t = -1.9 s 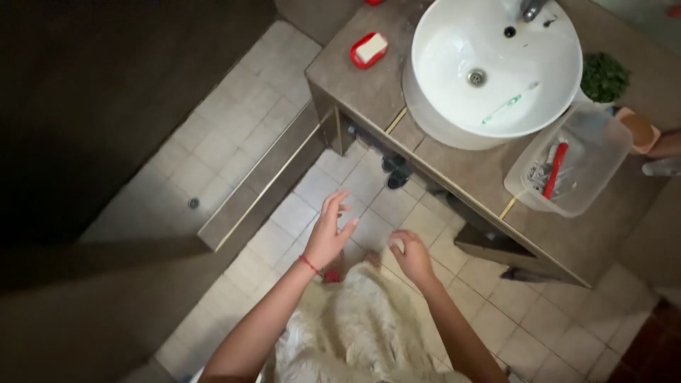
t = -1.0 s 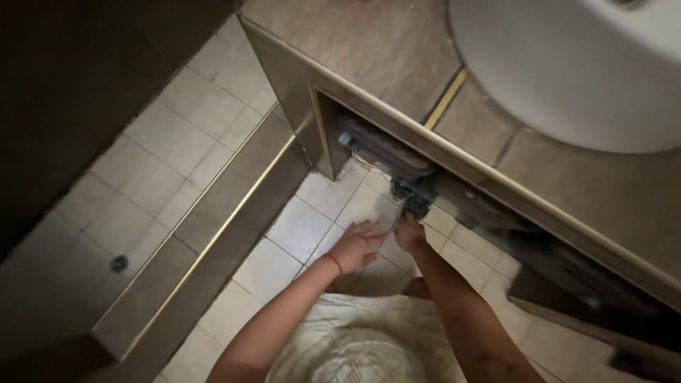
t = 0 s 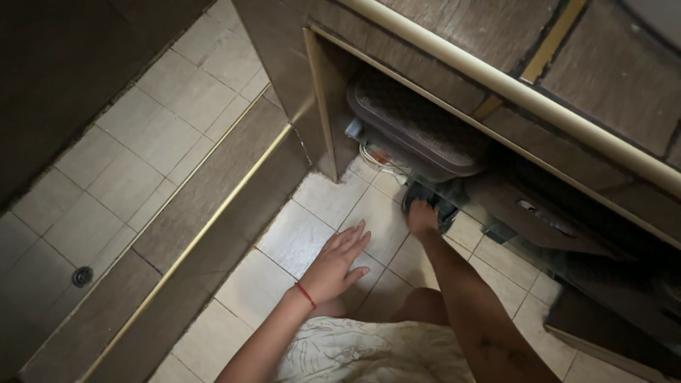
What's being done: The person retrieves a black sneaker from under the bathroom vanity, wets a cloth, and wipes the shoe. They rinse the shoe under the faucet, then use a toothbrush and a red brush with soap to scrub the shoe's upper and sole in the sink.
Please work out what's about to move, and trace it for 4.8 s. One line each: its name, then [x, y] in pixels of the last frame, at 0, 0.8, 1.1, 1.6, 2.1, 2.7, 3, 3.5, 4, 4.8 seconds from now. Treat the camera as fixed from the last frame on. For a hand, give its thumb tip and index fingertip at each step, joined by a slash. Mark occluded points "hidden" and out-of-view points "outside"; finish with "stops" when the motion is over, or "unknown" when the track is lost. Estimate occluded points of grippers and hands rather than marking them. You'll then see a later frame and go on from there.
black high-top sneaker: [415, 198] [415, 214] [416, 221] [463, 319] hidden hidden hidden hidden hidden hidden
left hand: [369, 269]/[370, 235] [367, 254]/[366, 225] [372, 248]/[370, 216] [376, 299]/[342, 264] unknown
right hand: [408, 214]/[416, 208] [414, 231]/[417, 224] [426, 226]/[429, 218] [452, 319]/[460, 290] unknown

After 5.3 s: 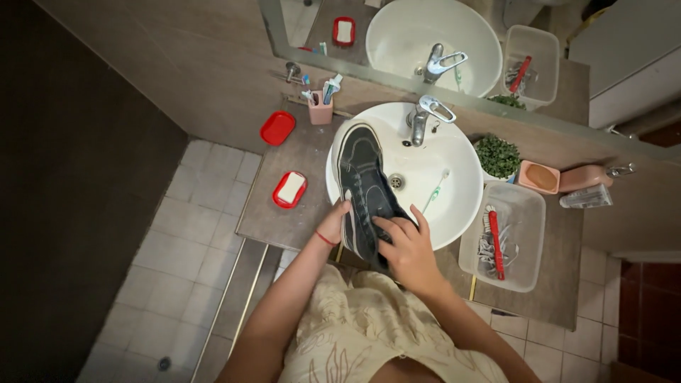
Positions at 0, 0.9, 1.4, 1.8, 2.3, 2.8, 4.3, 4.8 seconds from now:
black high-top sneaker: [367, 194] [379, 189] [373, 181] [320, 227] [325, 235] [322, 235] hidden hidden
left hand: [355, 199]/[364, 188] [366, 188]/[373, 187] [349, 199]/[328, 179] [333, 253]/[314, 243] [323, 267]/[318, 249] [327, 260]/[318, 246] unknown
right hand: [375, 245]/[377, 243] [413, 198]/[408, 189] [405, 187]/[394, 178] [346, 225]/[338, 221] [344, 251]/[346, 238] [346, 242]/[339, 234] unknown

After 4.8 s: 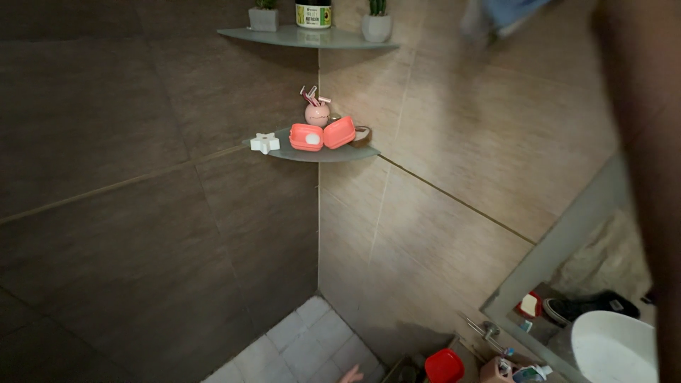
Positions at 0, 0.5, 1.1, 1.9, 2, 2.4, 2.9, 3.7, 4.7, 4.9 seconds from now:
multicolored cloth: [525, 111] [602, 174] outside outside outside outside outside outside outside outside

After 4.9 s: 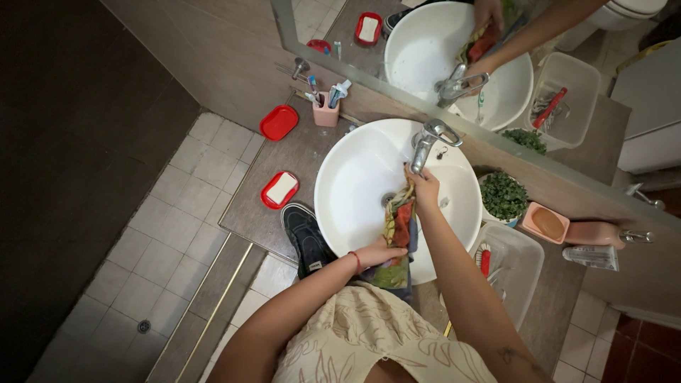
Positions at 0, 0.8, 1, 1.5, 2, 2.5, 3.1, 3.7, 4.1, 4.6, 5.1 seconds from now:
black high-top sneaker: [308, 240] [308, 240] [308, 240] [308, 240] [308, 240] [308, 240] [312, 244] [312, 244] [307, 248] [302, 222] [320, 226]
multicolored cloth: [398, 229] [393, 222] [393, 225] [392, 220] [396, 229] [389, 236] [390, 252] [393, 254] [389, 258] [402, 253] [416, 214]
left hand: [411, 251]/[395, 238] [397, 238]/[377, 225] [398, 238]/[378, 222] [392, 234]/[383, 213] [400, 239]/[397, 220] [365, 237]/[366, 225] [314, 253]/[295, 251] [315, 259]/[306, 259] [296, 265]/[290, 264] [291, 244]/[282, 246] [301, 239]/[304, 234]
right hand: [407, 170]/[411, 165] [409, 168]/[408, 163] [414, 170]/[414, 169] [412, 170]/[415, 159] [401, 161]/[400, 160] [412, 171]/[409, 179] [403, 191]/[404, 210] [413, 196]/[411, 207] [404, 203]/[405, 209] [432, 178]/[438, 173] [432, 157]/[437, 159]

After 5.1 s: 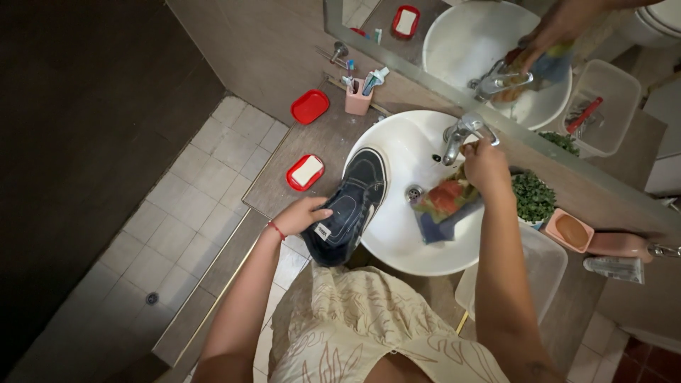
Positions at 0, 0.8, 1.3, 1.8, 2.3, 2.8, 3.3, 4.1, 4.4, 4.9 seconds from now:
black high-top sneaker: [347, 207] [347, 205] [343, 200] [344, 201] [349, 199] [356, 199] [347, 193] stops
multicolored cloth: [447, 202] [384, 223] [377, 225] [375, 227] [373, 232] [375, 238] [373, 233] stops
left hand: [332, 214]/[335, 211] [333, 209]/[339, 207] [328, 209]/[333, 207] [330, 206]/[336, 203] [336, 203]/[340, 200] [357, 230]/[338, 203] [353, 232]/[349, 225] [347, 238]/[345, 229] stops
right hand: [471, 146]/[474, 149] [389, 186]/[393, 181] [383, 192]/[377, 176] [386, 189]/[374, 174] [382, 201]/[372, 184] [375, 206]/[367, 189] [374, 198]/[366, 179] [376, 194]/[359, 182] [376, 192]/[360, 177] [373, 199]/[360, 183]

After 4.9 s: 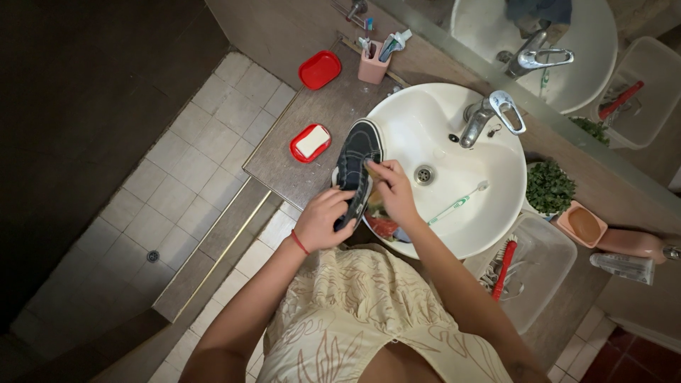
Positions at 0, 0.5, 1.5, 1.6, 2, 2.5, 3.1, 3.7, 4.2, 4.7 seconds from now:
left hand: [356, 222]/[345, 216] [352, 219]/[344, 216] [351, 219]/[344, 214] [353, 219]/[345, 214] [357, 219]/[350, 217] [356, 202]/[359, 188] [355, 201]/[361, 189] [356, 202]/[362, 185] [356, 200]/[362, 185] [352, 198]/[359, 181]
right hand: [382, 182]/[370, 164] [382, 187]/[368, 169] [376, 202]/[366, 182] [376, 194]/[368, 173] [370, 206]/[359, 189] [370, 196]/[356, 189] [377, 190]/[361, 182] [368, 199]/[351, 192] [392, 181]/[383, 165] [375, 208]/[363, 198]

